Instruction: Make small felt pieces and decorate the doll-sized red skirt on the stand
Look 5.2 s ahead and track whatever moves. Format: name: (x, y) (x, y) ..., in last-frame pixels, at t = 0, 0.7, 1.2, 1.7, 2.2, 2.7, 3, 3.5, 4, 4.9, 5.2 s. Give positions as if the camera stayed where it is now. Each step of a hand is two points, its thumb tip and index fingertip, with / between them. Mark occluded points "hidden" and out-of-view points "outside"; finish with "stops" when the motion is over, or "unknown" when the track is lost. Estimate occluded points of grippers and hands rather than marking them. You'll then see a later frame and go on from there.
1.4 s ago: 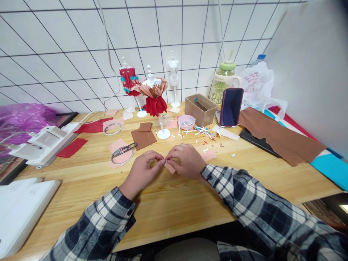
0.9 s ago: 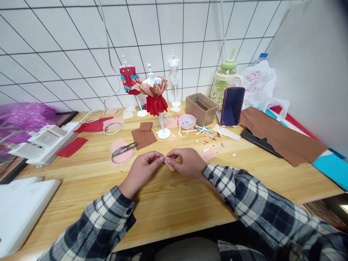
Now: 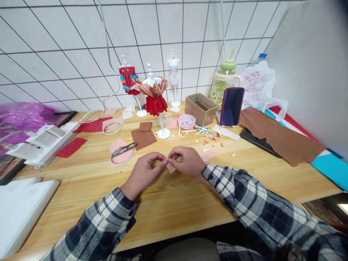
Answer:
pink felt strip: (170, 167) (171, 166) (169, 164) (168, 163) (169, 160) (168, 159) (167, 160) (164, 160) (165, 160) (168, 162) (167, 163)

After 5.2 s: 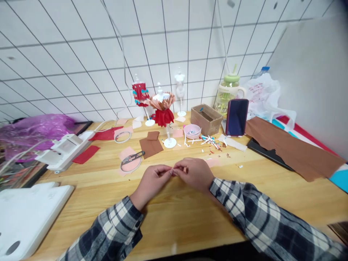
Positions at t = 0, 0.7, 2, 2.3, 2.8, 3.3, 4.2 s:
pink felt strip: (173, 173) (173, 170) (174, 173) (173, 168) (175, 182) (173, 177) (168, 177)
left hand: (175, 172)/(177, 174) (173, 171)/(175, 174) (166, 169)/(167, 167) (162, 164)/(163, 163) (168, 168)/(176, 170) (169, 169)/(166, 177) (164, 173)/(165, 176)
right hand: (175, 170)/(174, 171) (175, 169)/(176, 170) (176, 169)/(177, 173) (178, 164)/(181, 169) (175, 178)/(176, 180) (178, 172)/(180, 175) (174, 201)/(167, 165)

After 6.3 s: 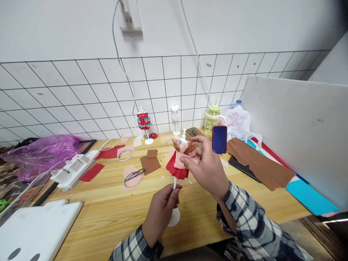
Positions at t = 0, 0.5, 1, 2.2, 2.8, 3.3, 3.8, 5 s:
pink felt strip: (181, 160) (187, 169) (181, 172) (127, 194) (136, 179) (159, 173) (157, 175) (158, 178)
mini mannequin stand with red skirt and brown ruffles: (178, 167) (155, 151) (164, 147) stops
black thread snips: (135, 174) (135, 174) (135, 174) (135, 174) (154, 175) (171, 176) (166, 180) (164, 181)
left hand: (178, 189)/(182, 189) (164, 164)/(166, 165) (170, 161)/(167, 160) (127, 176)/(126, 175) (138, 173)/(137, 173) (159, 172)/(161, 172) (158, 174)/(158, 172) (160, 174)/(157, 172)
right hand: (185, 157)/(191, 140) (187, 160)/(187, 151) (180, 167)/(182, 159) (163, 187)/(156, 185) (148, 174)/(145, 169) (171, 182)/(168, 178) (164, 183)/(164, 188) (163, 185)/(163, 185)

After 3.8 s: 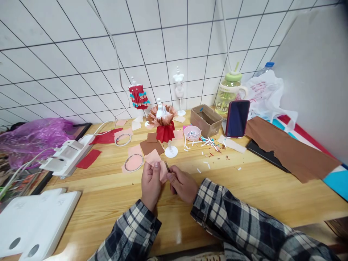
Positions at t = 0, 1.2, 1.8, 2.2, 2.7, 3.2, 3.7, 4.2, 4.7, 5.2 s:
left hand: (158, 164)/(159, 161) (161, 164)/(158, 161) (163, 164)/(162, 162) (163, 164)/(162, 162) (163, 164)/(162, 162) (163, 165)/(163, 162) (166, 166)/(165, 163) stops

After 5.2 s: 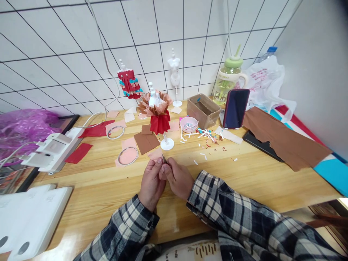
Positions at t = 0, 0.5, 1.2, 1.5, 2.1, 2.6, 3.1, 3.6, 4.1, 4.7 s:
pink felt strip: (158, 158) (158, 162) (157, 163) (160, 165) (161, 165) (161, 168) stops
left hand: (162, 159)/(162, 157) (156, 157)/(155, 153) (160, 158)/(160, 154) (163, 160)/(162, 155) (164, 161)/(164, 158) (158, 158)/(157, 158) stops

